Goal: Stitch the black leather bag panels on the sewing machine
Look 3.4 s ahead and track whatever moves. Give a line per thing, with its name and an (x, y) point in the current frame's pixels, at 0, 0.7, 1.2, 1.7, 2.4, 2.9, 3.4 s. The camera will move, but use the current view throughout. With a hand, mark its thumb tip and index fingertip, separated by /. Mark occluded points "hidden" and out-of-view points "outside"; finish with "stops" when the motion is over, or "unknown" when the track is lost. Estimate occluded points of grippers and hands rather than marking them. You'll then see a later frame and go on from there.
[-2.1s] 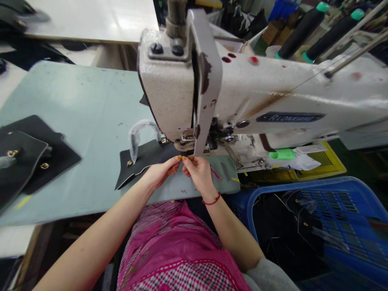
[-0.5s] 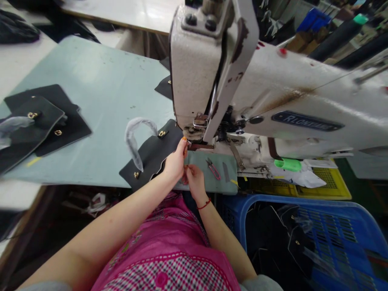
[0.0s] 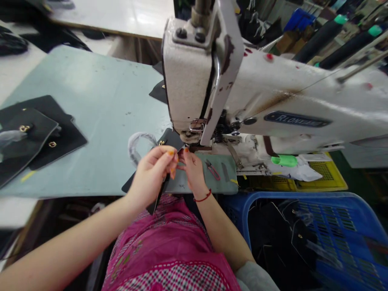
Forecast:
black leather bag panel with plastic-wrapped handle: (162, 144) (162, 178) (180, 175) (176, 180) (174, 190) (175, 182) (176, 173)
left hand: (175, 151)/(177, 152) (182, 145)/(187, 136) (182, 140)/(182, 136) (173, 169)/(174, 164) (179, 166)/(175, 162) (180, 160)/(177, 157) (180, 149)/(177, 147)
right hand: (185, 148)/(177, 154) (180, 148)/(183, 162) (183, 150)/(189, 162) (181, 178)/(181, 175) (184, 178)/(182, 185) (184, 170)/(183, 179) (183, 159)/(182, 166)

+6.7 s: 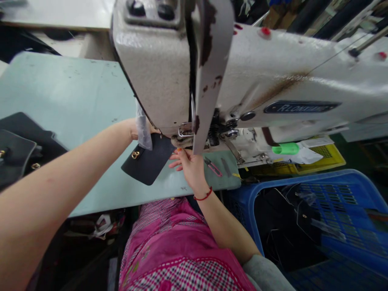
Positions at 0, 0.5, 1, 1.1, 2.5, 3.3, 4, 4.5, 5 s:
black leather bag panel with plastic-wrapped handle: hidden hidden hidden (159, 145) (164, 151) (162, 146) (166, 148) (168, 155) (169, 153)
right hand: (178, 146)/(171, 153) (183, 154)/(176, 160) (177, 156)/(172, 157) (176, 154)/(171, 156) (176, 155)/(181, 167) (176, 152)/(183, 165) (186, 153)/(190, 162) (189, 148)/(195, 157) (189, 147)/(194, 156)

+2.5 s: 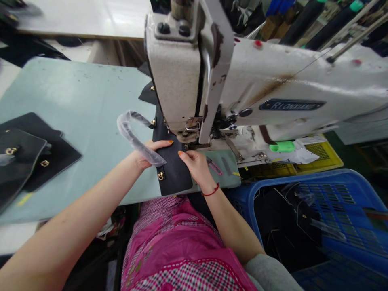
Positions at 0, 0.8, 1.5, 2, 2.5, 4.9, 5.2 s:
left hand: (174, 144)/(176, 139) (172, 141)/(176, 136) (175, 148)/(174, 144) (182, 152)/(181, 148) (182, 153)/(181, 148) (179, 165)/(180, 167) (180, 164)/(181, 172)
right hand: (180, 152)/(184, 164) (180, 149)/(186, 162) (189, 150)/(192, 159) (192, 146)/(198, 155) (192, 145)/(196, 153) (187, 168)/(183, 176) (185, 165)/(183, 175)

